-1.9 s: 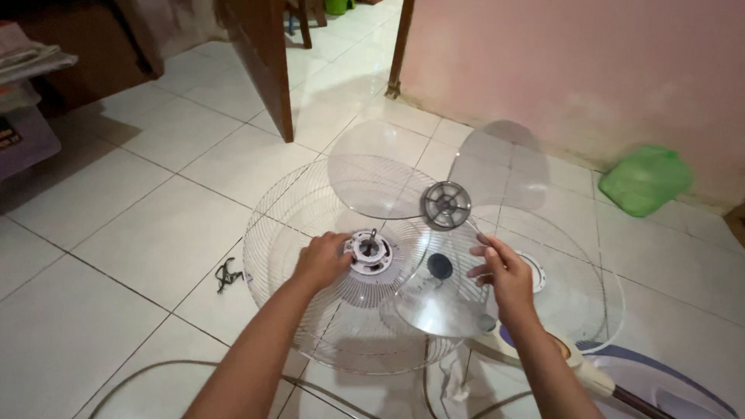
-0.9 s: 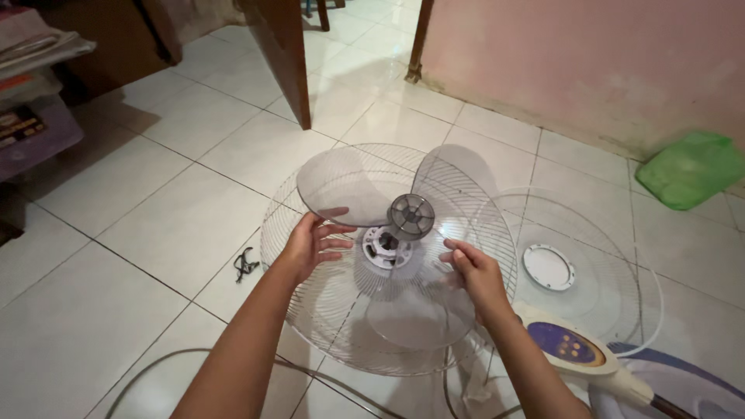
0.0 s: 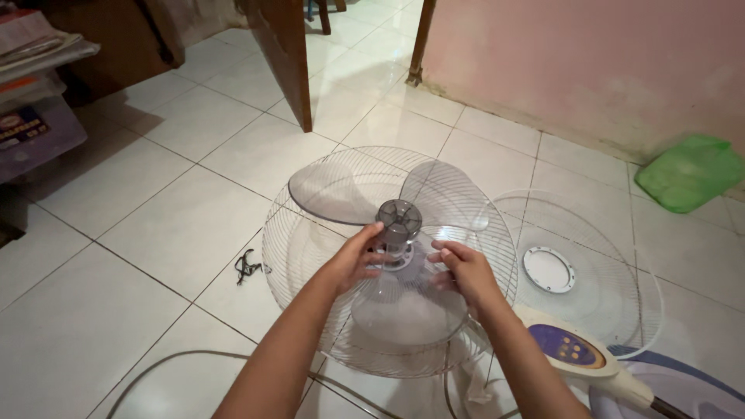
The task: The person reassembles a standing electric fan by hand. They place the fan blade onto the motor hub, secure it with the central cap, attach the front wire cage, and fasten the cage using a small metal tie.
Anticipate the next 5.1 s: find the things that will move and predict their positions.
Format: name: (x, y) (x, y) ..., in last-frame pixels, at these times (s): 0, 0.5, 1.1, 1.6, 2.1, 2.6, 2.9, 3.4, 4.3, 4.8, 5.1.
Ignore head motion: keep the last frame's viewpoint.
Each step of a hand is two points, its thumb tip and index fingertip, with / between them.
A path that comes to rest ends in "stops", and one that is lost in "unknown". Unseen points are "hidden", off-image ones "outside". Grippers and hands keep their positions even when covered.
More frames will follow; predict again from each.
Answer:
black round blade cap: (463, 258) (463, 258) (463, 258) (463, 258) (463, 258) (460, 260) (463, 260) (464, 269) (460, 223) (401, 221) (400, 220)
left hand: (379, 224)/(388, 230) (388, 220)/(393, 233) (386, 228)/(379, 246) (385, 230)/(384, 238) (383, 226)/(373, 244) (381, 227)/(375, 240) (382, 227)/(374, 239) (376, 231)/(374, 243) (335, 208)/(339, 217) stops
right hand: (446, 251)/(434, 244) (439, 254)/(430, 246) (436, 258)/(426, 243) (433, 260)/(424, 246) (425, 262)/(420, 249) (458, 271)/(466, 253) (446, 284)/(458, 253) (453, 279)/(462, 240) (470, 223)/(464, 216) (394, 234)/(407, 209) (401, 228)/(409, 204)

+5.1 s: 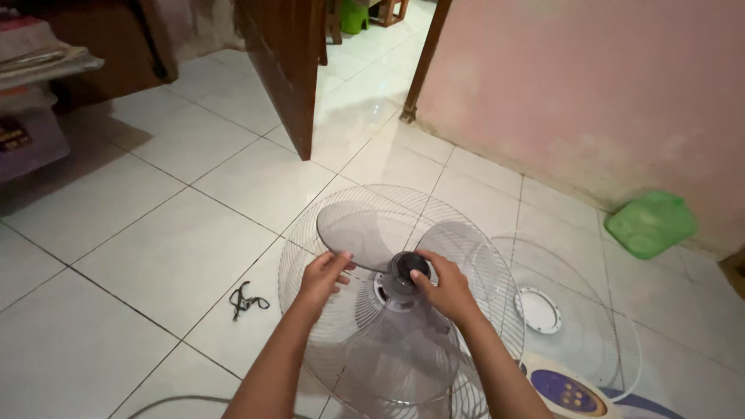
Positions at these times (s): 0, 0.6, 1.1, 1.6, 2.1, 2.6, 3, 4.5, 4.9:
right hand: (412, 273)/(419, 249) (417, 280)/(414, 256) (409, 278)/(427, 257) (414, 275)/(421, 248) (422, 272)/(421, 246) (426, 279)/(411, 247) (426, 286)/(407, 258) (414, 274)/(411, 256) (416, 275)/(408, 257)

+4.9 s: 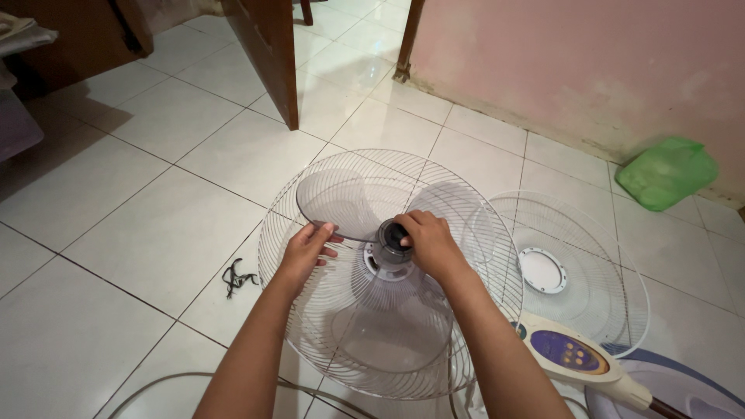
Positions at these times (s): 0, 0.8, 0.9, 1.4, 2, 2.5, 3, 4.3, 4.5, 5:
white Niko front wire cage: (542, 270) (542, 270) (542, 270) (542, 270) (538, 269) (543, 256) (610, 233) (430, 175) (418, 190) (412, 206)
left hand: (329, 225)/(337, 231) (324, 227)/(332, 232) (324, 228)/(331, 233) (317, 227)/(334, 237) (304, 224)/(330, 241) (306, 230)/(334, 246) (312, 228)/(331, 244) (258, 207)/(273, 214) (266, 221)/(269, 227) (265, 238)/(264, 244)
right hand: (404, 240)/(395, 222) (397, 242)/(393, 222) (401, 248)/(395, 223) (573, 274)/(571, 264) (574, 366)/(572, 354) (609, 325)/(598, 317) (654, 264)/(645, 259) (548, 295)/(547, 287) (526, 303)/(526, 295) (518, 312)/(517, 305)

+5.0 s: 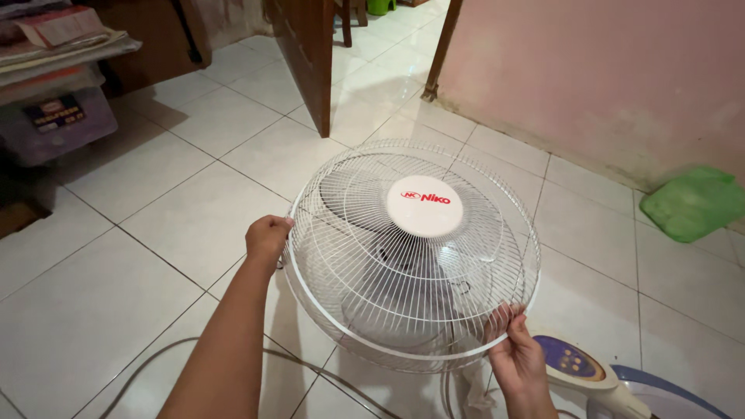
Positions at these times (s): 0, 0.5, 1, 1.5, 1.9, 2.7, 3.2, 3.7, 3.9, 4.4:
white Niko front wire cage: (425, 206) (417, 211) (414, 214) (413, 215) (414, 212) (414, 222) (414, 221) (408, 211) (414, 212) (410, 205)
black wire twist tie: (262, 257) (262, 257) (262, 257) (262, 257) (262, 257) (262, 257) (262, 257) (262, 257) (264, 256) (257, 231)
left hand: (290, 222)/(289, 227) (284, 221)/(283, 227) (279, 222)/(278, 228) (277, 222)/(275, 225) (275, 220)/(274, 223) (280, 223)/(276, 221) (281, 226)/(282, 228) (263, 259)/(256, 259) (272, 275)/(257, 272) (255, 244)/(253, 251)
right hand: (520, 316)/(519, 310) (508, 323)/(507, 305) (507, 294)/(527, 300) (500, 299)/(520, 301) (503, 296)/(524, 290) (492, 296)/(509, 289) (484, 277)/(497, 263) (414, 251)/(418, 236) (404, 246)/(407, 233) (400, 249)/(405, 233)

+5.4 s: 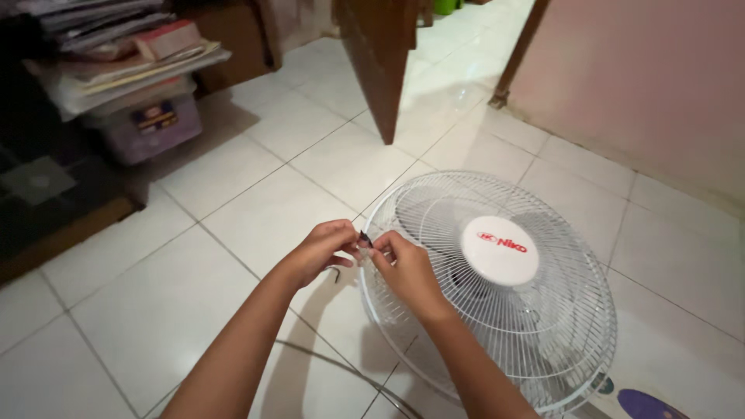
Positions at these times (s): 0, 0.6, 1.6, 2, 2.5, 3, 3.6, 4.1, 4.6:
black wire twist tie: (362, 241) (370, 266) (384, 236) (386, 276) (378, 285) (373, 264) (354, 275) (361, 278) (356, 286)
left hand: (354, 231)/(353, 241) (370, 254)/(377, 261) (382, 261)/(385, 268) (383, 263)/(380, 269) (361, 290)/(359, 295) (366, 247)/(371, 266) (363, 264)/(364, 281) (360, 276)/(365, 283) (361, 270)/(363, 286)
right hand: (370, 253)/(377, 249) (384, 267)/(391, 264) (395, 265)/(401, 249) (387, 265)/(389, 256) (381, 277)/(381, 271) (378, 253)/(384, 248) (375, 265)/(382, 259) (374, 265)/(374, 259) (365, 275)/(372, 266)

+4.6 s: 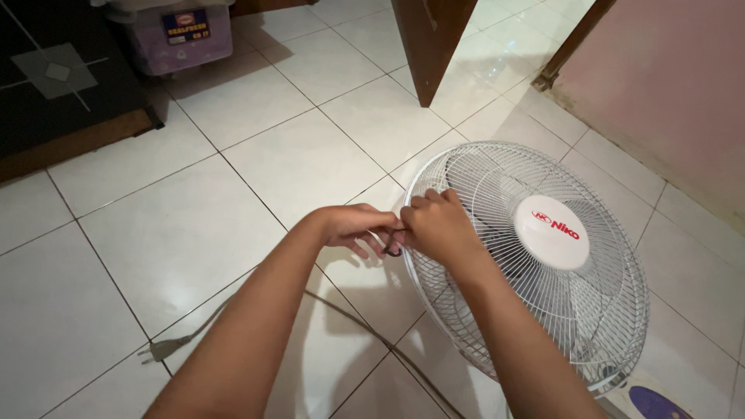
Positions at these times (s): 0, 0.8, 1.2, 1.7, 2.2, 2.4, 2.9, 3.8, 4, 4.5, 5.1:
black wire twist tie: (391, 242) (379, 256) (384, 241) (368, 245) (363, 240) (361, 236) (375, 251) stops
left hand: (400, 227)/(396, 244) (387, 243)/(387, 246) (378, 232)/(380, 234) (370, 250)/(369, 254) (365, 241)/(366, 241) (360, 236)/(350, 220) (386, 244)/(381, 243) (382, 236)/(385, 244) (387, 234)/(386, 242) (387, 232)/(389, 233) (387, 232)/(390, 234)
right hand: (403, 233)/(412, 225) (450, 221)/(451, 213) (366, 282)/(362, 276) (380, 257)/(374, 255) (375, 258)/(376, 251) (373, 261)/(372, 250) (357, 267)/(375, 244) (364, 292)/(372, 278) (364, 297)/(371, 281) (355, 296)/(360, 280) (356, 301)/(361, 286)

